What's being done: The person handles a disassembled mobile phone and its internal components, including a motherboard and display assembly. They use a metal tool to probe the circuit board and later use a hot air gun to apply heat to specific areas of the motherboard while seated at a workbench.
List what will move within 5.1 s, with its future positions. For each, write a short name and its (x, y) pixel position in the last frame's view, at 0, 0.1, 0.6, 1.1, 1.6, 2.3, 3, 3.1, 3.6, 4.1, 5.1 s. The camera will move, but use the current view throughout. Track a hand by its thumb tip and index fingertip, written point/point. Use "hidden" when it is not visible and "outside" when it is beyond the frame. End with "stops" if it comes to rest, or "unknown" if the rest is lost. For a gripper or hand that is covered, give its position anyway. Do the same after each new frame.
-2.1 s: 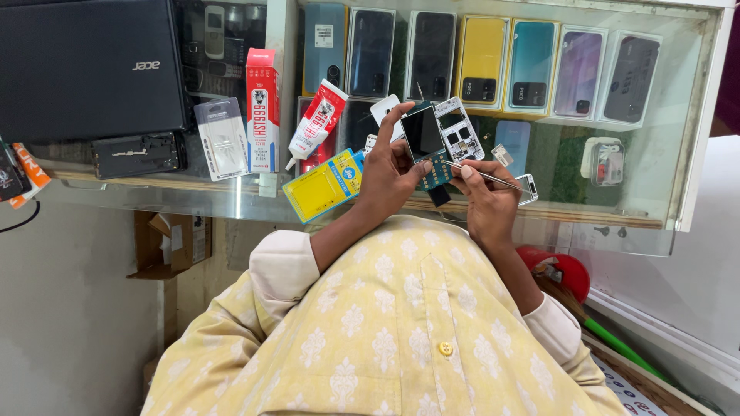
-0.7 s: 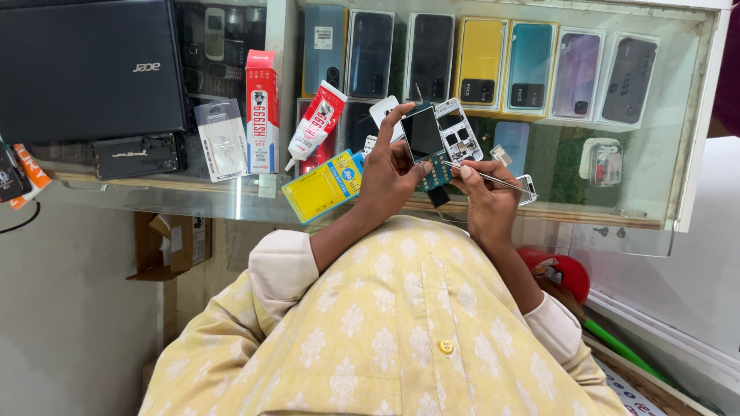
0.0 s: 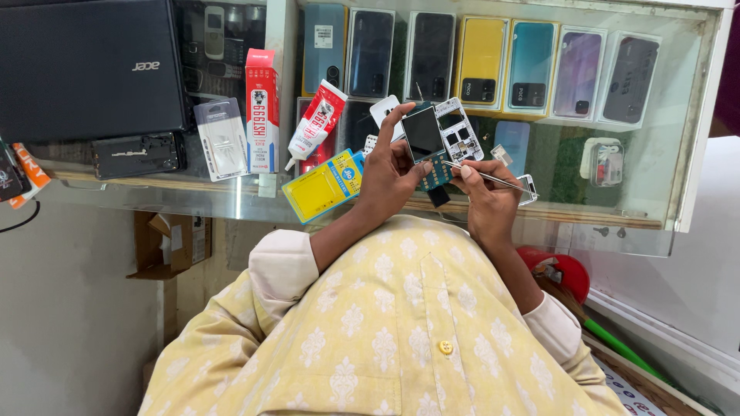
phone circuit board with screen: (427, 147) (426, 146) (425, 150) (425, 152) (426, 152) (425, 154) (429, 160) (430, 165) (423, 170) (431, 168) (421, 162)
metal tweezers: (490, 178) (490, 178) (489, 181) (489, 183) (489, 182) (489, 184) (529, 182) (511, 176) (458, 181) (470, 180) (459, 174)
left hand: (429, 167)/(408, 104) (429, 168)/(406, 104) (428, 170)/(405, 107) (429, 173)/(406, 109) (428, 172)/(406, 108) (429, 173)/(407, 111) (430, 180)/(414, 117) (430, 183)/(415, 121) (425, 189)/(416, 127) (430, 186)/(414, 122) (429, 166)/(418, 135)
right hand: (469, 168)/(467, 165) (468, 168)/(466, 166) (467, 170)/(464, 167) (467, 173)/(464, 171) (467, 172)/(464, 170) (467, 174)/(465, 171) (514, 166)/(489, 181) (491, 165)/(468, 180) (433, 185)/(431, 190) (438, 181)/(438, 186) (430, 178)/(430, 178)

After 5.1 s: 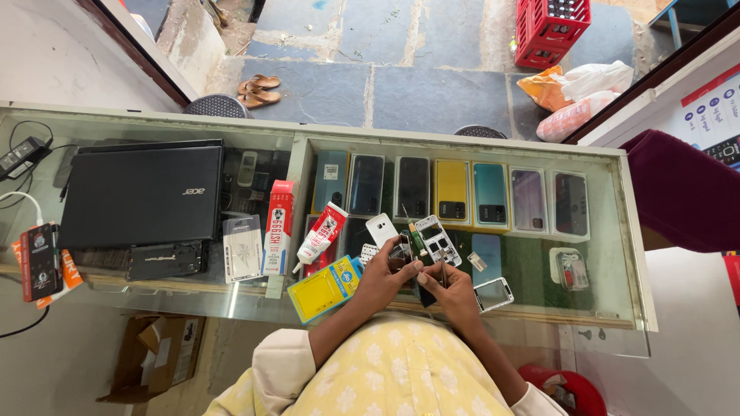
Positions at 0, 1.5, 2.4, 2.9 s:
phone circuit board with screen: (412, 261) (398, 286) (404, 269) (394, 295)
metal tweezers: (444, 272) (480, 268) (489, 281) (466, 282)
small white-edged battery: hidden (454, 286) (463, 273) (458, 289)
left hand: (418, 264)/(408, 240) (399, 301)/(391, 268) (410, 282)/(409, 260) (399, 312)/(397, 278)
right hand: (420, 275)/(420, 276) (460, 271)/(460, 265) (457, 271)/(465, 270) (450, 289)/(459, 283)

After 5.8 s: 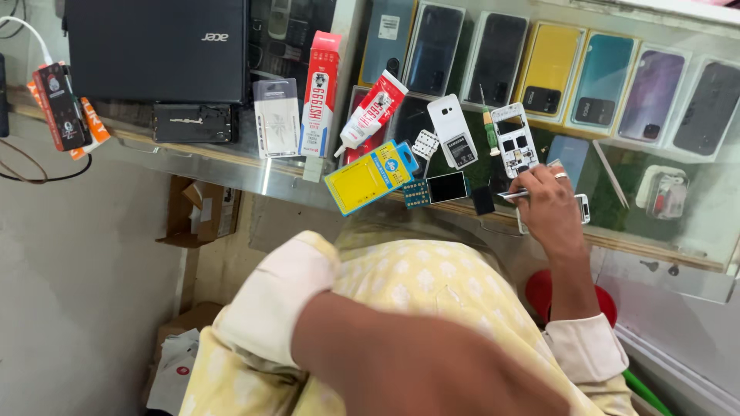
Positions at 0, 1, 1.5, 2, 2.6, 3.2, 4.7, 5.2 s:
small white-edged battery: (513, 195) (511, 166) (524, 130) (556, 134) (575, 134) (552, 152) (552, 161) (521, 171)
gray and white blister pack: (276, 118) (271, 106) (437, 171) (485, 187) (497, 194) (495, 201) (541, 171) (525, 183)
left hand: outside (286, 105)/(248, 81) (444, 180)/(433, 97) (494, 206)/(502, 116) (502, 216)/(519, 126) (505, 222)/(523, 133) (543, 201)/(542, 105) (530, 195)/(525, 98)
right hand: (514, 196)/(516, 188) (506, 168)/(511, 157) (528, 131)/(527, 114) (557, 138)/(569, 117) (581, 130)/(586, 112) (560, 145)/(568, 127) (613, 129)/(606, 123) (534, 158)/(553, 137)

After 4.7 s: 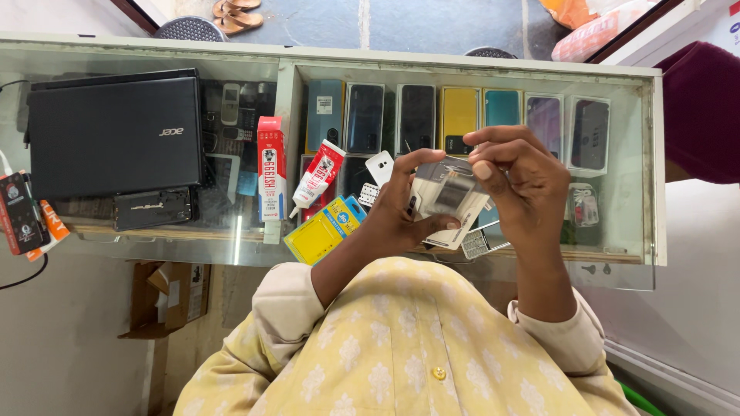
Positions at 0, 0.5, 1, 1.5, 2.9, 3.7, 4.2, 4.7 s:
small white-edged battery: (453, 193) (435, 204) (425, 242) (448, 220) (582, 219) stops
small black battery: hidden hidden hidden hidden (433, 234) (447, 178) (414, 201) (391, 230)
gray and white blister pack: (449, 202) (438, 213) (427, 230) (439, 198) (581, 208) stops
yellow and blue Jio battery pack: (323, 231) (323, 231) (323, 231) (323, 231) (330, 220) (399, 236) (396, 244) (389, 242)
left hand: (457, 225)/(435, 153) (445, 222)/(423, 149) (408, 192)/(429, 183) (419, 186)/(428, 168) (349, 233)/(323, 198) (416, 255)/(401, 176) (415, 259)/(400, 187) (415, 255)/(389, 178)
right hand: (479, 163)/(476, 160) (440, 192)/(447, 175) (415, 269)/(432, 223) (419, 243)/(448, 196) (430, 244)/(442, 220) (450, 170)/(455, 151) (424, 180)/(432, 172) (402, 215)/(408, 188)

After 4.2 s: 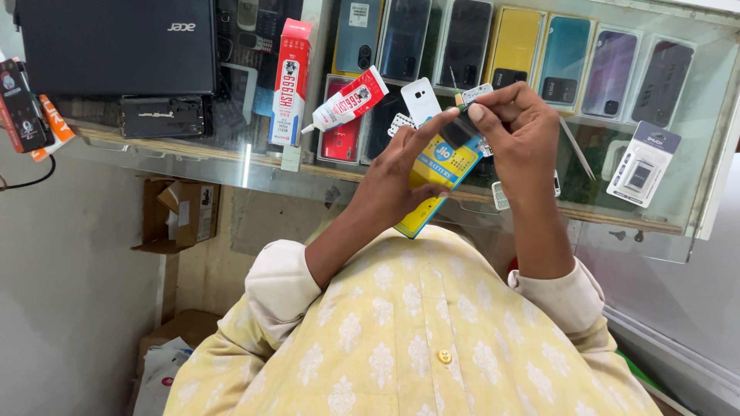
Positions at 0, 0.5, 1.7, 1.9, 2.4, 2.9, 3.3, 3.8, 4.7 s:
small white-edged battery: (639, 176) (639, 176) (639, 176) (639, 176) (644, 169) (648, 164) (399, 221) outside outside
small black battery: (462, 127) (435, 156) (415, 164) (424, 173) (407, 193) (404, 203) (333, 284) outside outside
gray and white blister pack: (644, 164) (644, 164) (644, 164) (644, 164) (644, 164) (650, 156) (392, 217) outside outside
yellow and blue Jio battery pack: (437, 173) (430, 170) (410, 126) (425, 141) (408, 164) (394, 178) (298, 288) outside outside
left hand: (447, 196)/(447, 111) (449, 192)/(436, 98) (384, 120)/(394, 103) (402, 132)/(410, 119) (386, 144)/(394, 135) (376, 166)/(381, 158) (290, 261)/(297, 247) outside outside
right hand: (473, 107)/(483, 99) (443, 144)/(455, 113) (424, 173)/(464, 109) (426, 171)/(426, 152) (597, 143)/(656, 137) (621, 150)/(676, 141) (408, 204)/(412, 176) outside outside

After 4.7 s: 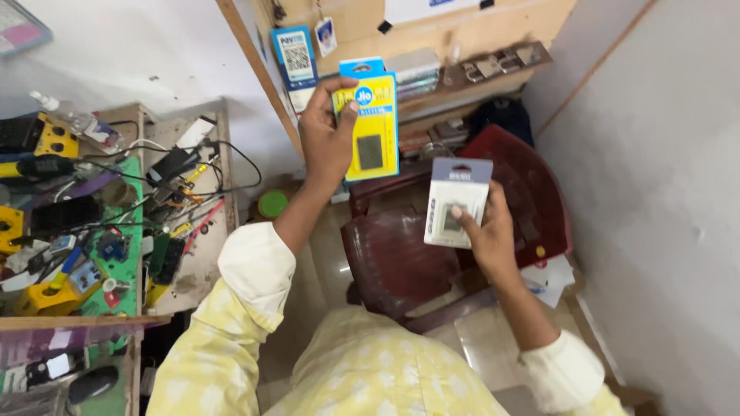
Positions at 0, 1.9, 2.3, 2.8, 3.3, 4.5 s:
left hand: (357, 103)/(354, 85) outside outside outside outside outside
right hand: (453, 207)/(471, 176) (387, 82)/(389, 54) (405, 111)/(406, 97) (410, 134)/(413, 127) (416, 166)/(418, 160) outside

